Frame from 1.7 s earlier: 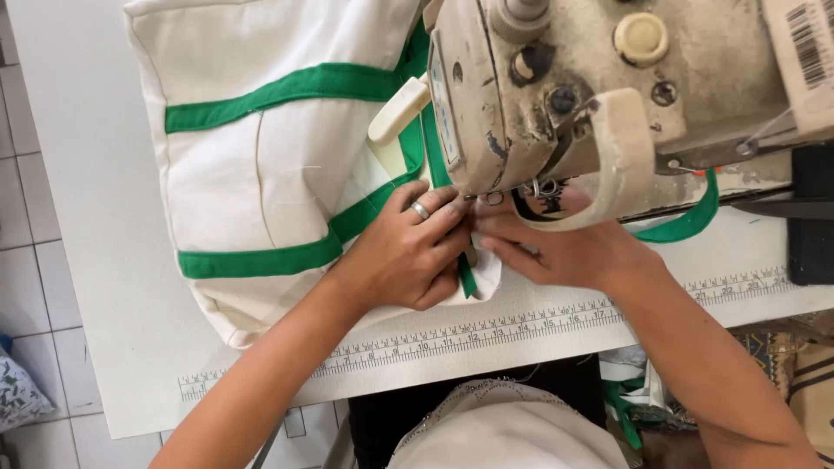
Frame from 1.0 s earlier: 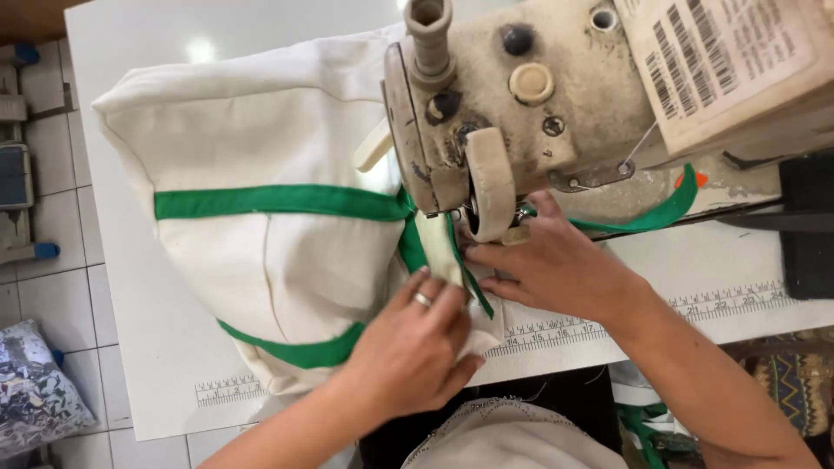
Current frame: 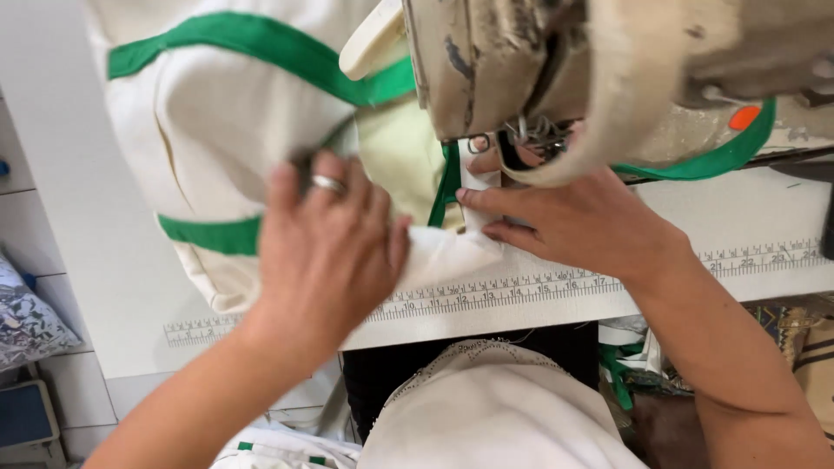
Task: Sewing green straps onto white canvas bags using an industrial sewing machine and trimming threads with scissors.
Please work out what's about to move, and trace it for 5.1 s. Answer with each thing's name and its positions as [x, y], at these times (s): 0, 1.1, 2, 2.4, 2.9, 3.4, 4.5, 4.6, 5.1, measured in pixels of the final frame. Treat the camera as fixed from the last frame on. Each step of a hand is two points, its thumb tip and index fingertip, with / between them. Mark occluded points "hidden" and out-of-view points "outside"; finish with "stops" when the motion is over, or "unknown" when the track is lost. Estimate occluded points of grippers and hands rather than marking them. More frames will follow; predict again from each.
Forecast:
white canvas bag with green straps: [274, 130] [237, 162] [234, 186] [234, 193] [234, 190] [233, 181] [222, 98] [224, 83] [216, 44]
left hand: [411, 220]/[363, 205] [459, 271]/[435, 274] [483, 268]/[455, 273] [471, 276]/[465, 277] [459, 268]/[452, 274] [480, 258]/[479, 260] [465, 225]/[449, 204] [462, 220]/[452, 188] [453, 195]/[449, 152]
right hand: [485, 220]/[467, 189] [481, 231]/[462, 190] [484, 227]/[469, 236] [481, 235]/[481, 247] [467, 246]/[463, 215] [479, 271]/[477, 248] [464, 237]/[470, 225] [465, 230]/[470, 218] [483, 197]/[461, 177]

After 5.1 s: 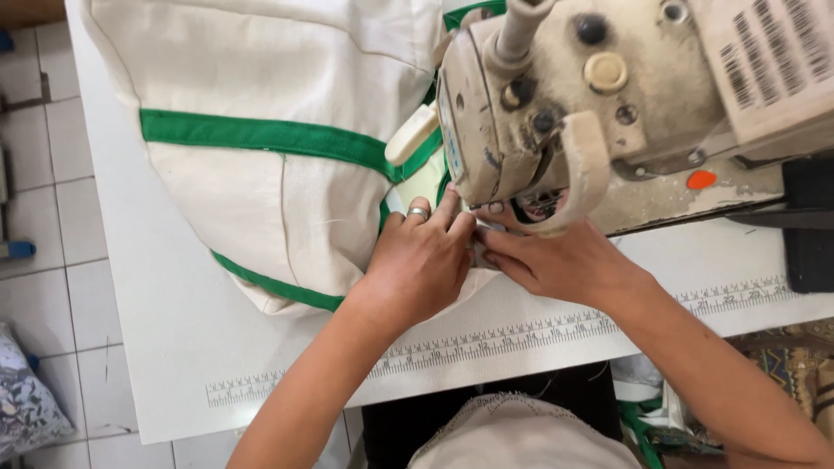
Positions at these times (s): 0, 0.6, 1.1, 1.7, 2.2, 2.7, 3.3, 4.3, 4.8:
white canvas bag with green straps: [287, 150] [289, 130] [289, 223] [263, 207] [264, 218] [260, 233] [269, 234] [276, 240] [275, 228]
left hand: [470, 254]/[464, 220] [394, 245]/[366, 229] [539, 345]/[526, 310] [484, 268]/[489, 257] [480, 325]/[458, 329] [488, 297]/[471, 292] [469, 290]/[465, 306] [465, 352]/[464, 328] [530, 332]/[498, 266]
right hand: [495, 255]/[476, 239] [491, 242]/[492, 230] [495, 274]/[475, 220] [484, 277]/[481, 226] [484, 283]/[463, 262] [471, 270]/[477, 265] [466, 260]/[462, 253] [513, 311]/[469, 283] [504, 303]/[491, 288]

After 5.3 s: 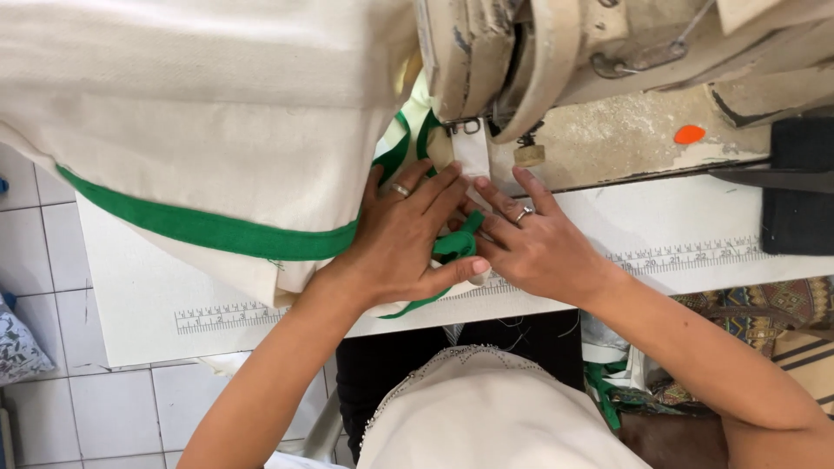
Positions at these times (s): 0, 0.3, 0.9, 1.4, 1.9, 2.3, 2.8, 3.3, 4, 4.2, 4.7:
white canvas bag with green straps: [235, 137] [230, 128] [230, 100] [189, 163] [256, 233] [277, 216] [289, 227] [277, 240] [297, 230] [303, 217] [303, 208]
left hand: [486, 267]/[465, 186] [484, 241]/[459, 172] [473, 198]/[442, 138] [323, 200]/[284, 165] [496, 336]/[471, 291] [490, 261]/[467, 207] [479, 257]/[459, 237] [477, 271]/[467, 234] [479, 263]/[470, 216] [480, 252]/[469, 204] [479, 236]/[469, 188]
right hand: [473, 240]/[471, 234] [468, 219]/[465, 212] [470, 179]/[455, 171] [474, 178]/[454, 167] [484, 225]/[456, 213] [488, 248]/[461, 245] [510, 213]/[478, 208] [469, 219]/[460, 192] [472, 221]/[461, 186] [472, 210]/[461, 177] [477, 195]/[464, 141]

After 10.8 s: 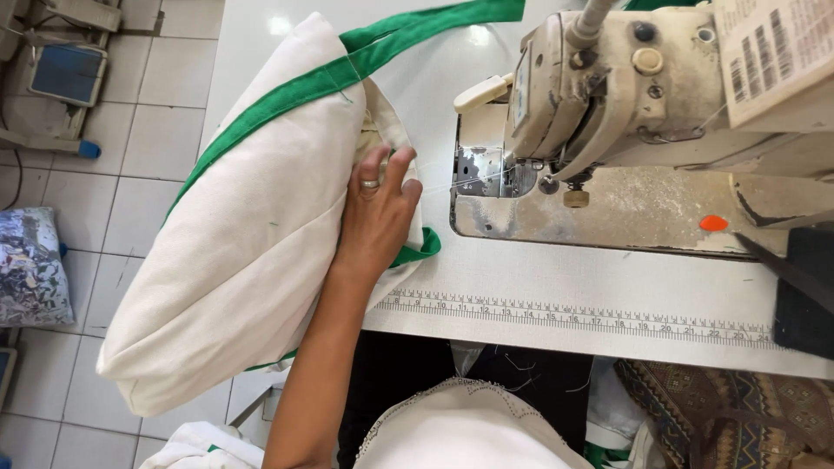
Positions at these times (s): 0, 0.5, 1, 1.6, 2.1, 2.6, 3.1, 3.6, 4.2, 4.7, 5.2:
white canvas bag with green straps: [261, 215] [255, 222] [257, 226] [241, 234] [230, 236] [243, 227] [254, 233] [196, 252] outside outside outside
large black scissors: [795, 276] [555, 296] [479, 253] [493, 265] [494, 326] [441, 298] [441, 295] [414, 349] [301, 438] outside outside
left hand: [410, 189]/[408, 194] [391, 200]/[399, 200] [393, 202]/[402, 204] [397, 191]/[400, 195] [414, 211]/[394, 200] [378, 213]/[371, 200] [376, 214]/[381, 200] [340, 226]/[339, 224] [118, 345]/[107, 333] outside outside

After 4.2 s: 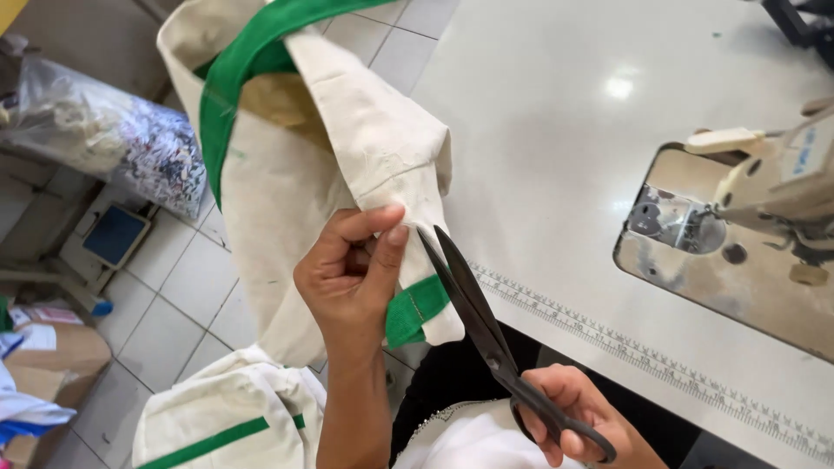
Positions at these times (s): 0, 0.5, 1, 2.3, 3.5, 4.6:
white canvas bag with green straps: [306, 176] [227, 284] [224, 293] [243, 290] [457, 99] [559, 159]
large black scissors: [499, 365] [427, 374] [420, 388] [429, 389] [662, 376] [623, 373]
left hand: [399, 226]/[394, 214] [266, 286]/[277, 284] [238, 298]/[256, 293] [268, 304]/[278, 297] [338, 29]/[343, 27] [507, 272]/[480, 239]
right hand: [564, 435]/[541, 437] [492, 431]/[481, 431] [481, 436]/[477, 446] [503, 440]/[493, 457] outside/[655, 467] [617, 460]/[626, 459]

